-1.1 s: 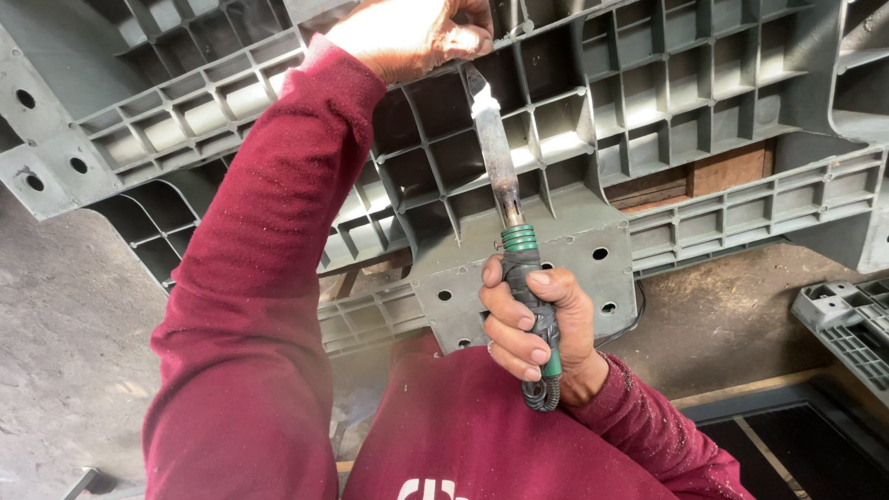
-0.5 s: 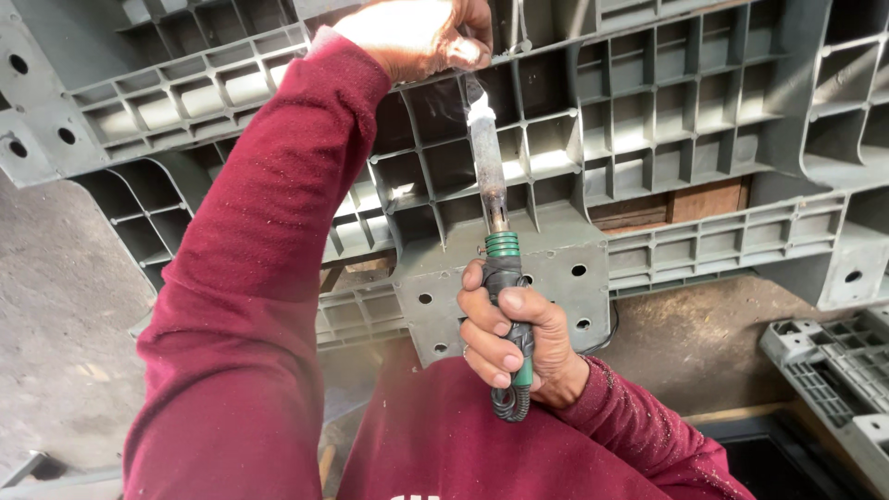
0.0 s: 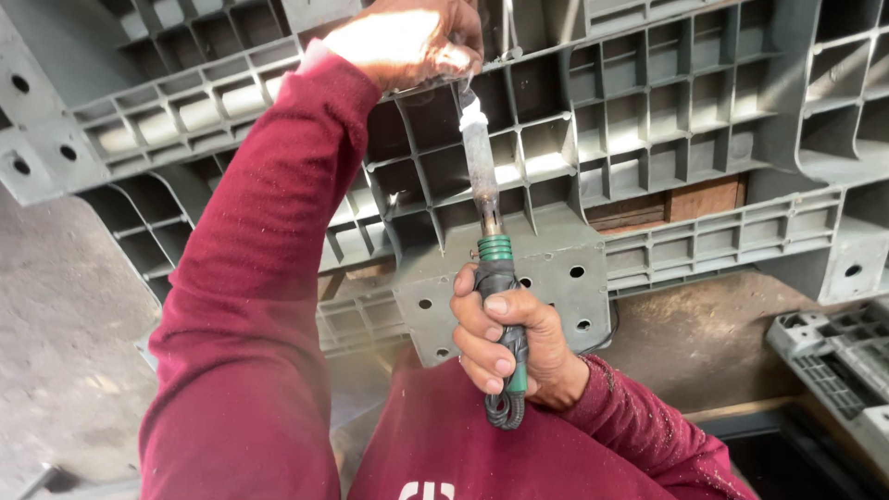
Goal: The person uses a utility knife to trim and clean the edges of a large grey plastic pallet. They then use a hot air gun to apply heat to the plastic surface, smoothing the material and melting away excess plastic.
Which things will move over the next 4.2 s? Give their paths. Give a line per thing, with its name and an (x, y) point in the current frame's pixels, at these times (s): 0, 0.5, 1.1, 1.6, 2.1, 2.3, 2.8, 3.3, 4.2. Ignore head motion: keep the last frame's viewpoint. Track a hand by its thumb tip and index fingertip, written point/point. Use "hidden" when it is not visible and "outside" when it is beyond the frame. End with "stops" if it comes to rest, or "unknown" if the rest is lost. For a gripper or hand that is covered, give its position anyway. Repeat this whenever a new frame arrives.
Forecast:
left hand: (475, 77)/(469, 64) (491, 71)/(482, 58) (496, 72)/(489, 57) (500, 68)/(480, 55) (503, 70)/(478, 61) (503, 71)/(477, 62) (506, 73)/(472, 67) stops

